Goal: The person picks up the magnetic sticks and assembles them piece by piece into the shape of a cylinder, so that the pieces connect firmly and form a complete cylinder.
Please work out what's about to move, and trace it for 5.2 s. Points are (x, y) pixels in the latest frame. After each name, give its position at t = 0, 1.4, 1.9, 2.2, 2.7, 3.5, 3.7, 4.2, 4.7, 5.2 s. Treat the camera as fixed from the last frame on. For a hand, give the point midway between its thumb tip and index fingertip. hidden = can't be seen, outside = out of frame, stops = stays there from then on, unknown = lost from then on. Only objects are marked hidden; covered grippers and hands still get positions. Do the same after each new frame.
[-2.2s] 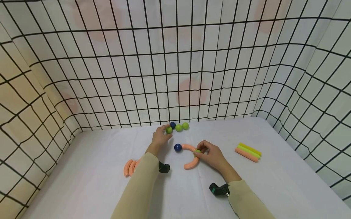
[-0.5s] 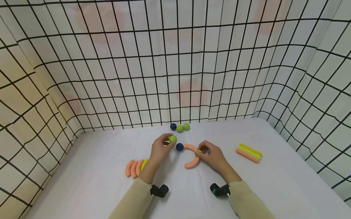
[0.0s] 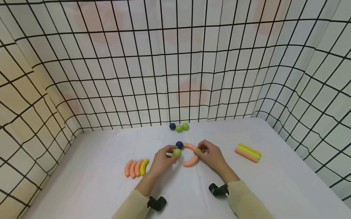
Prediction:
green magnetic ball: (177, 152) (178, 161) stops
left hand: (181, 151) (182, 160) (182, 160) (182, 160) (182, 160) (182, 159) (181, 158) (169, 150) (148, 149) (134, 156)
right hand: (199, 150) (193, 162) (193, 162) (193, 162) (197, 151) stops

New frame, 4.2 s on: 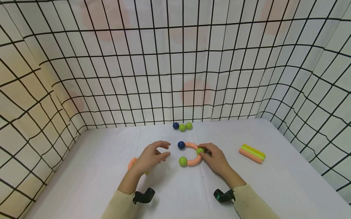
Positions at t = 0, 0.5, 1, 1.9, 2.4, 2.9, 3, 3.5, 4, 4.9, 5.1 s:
pink curved magnetic stick: (132, 163) (132, 163) (132, 163) (129, 163) (128, 164) (128, 159) (128, 157) (135, 148) (146, 148) (167, 154) (169, 154)
left hand: (173, 149) (151, 147) (137, 155) (136, 160) (137, 160) (135, 154) (135, 152) (140, 142) (149, 142) (169, 148) (172, 148)

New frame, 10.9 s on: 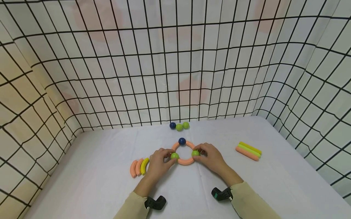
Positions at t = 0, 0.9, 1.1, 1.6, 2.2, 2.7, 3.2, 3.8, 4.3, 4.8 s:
yellow straight magnetic stick: (251, 147) (251, 147) (251, 147) (251, 147) (249, 145) (251, 145) (255, 136) (242, 134) (224, 135) (210, 135)
right hand: (195, 153) (224, 135) (233, 134) (245, 139) (249, 143) (252, 143) (257, 132) (245, 130) (226, 131) (213, 132)

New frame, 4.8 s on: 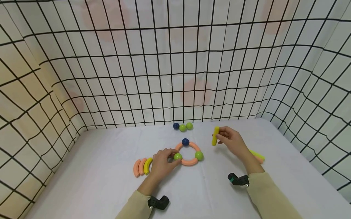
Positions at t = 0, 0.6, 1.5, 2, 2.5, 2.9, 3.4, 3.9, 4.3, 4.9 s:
yellow straight magnetic stick: (216, 136) (201, 136) (187, 131) stops
right hand: (217, 133) (204, 133) (190, 128) (187, 128) (187, 129) (189, 129) (204, 131) (218, 135) (230, 136) (243, 141)

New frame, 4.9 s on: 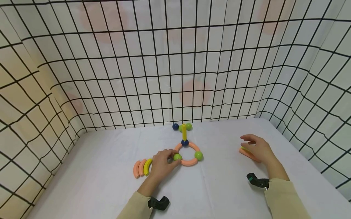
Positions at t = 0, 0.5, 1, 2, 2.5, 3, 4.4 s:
lime green straight magnetic stick: (244, 148) (248, 149) (252, 147) (254, 140) (247, 136) (235, 134) (200, 143)
right hand: (242, 140) (246, 144) (250, 147) (252, 135) (247, 133) (235, 132) (200, 144)

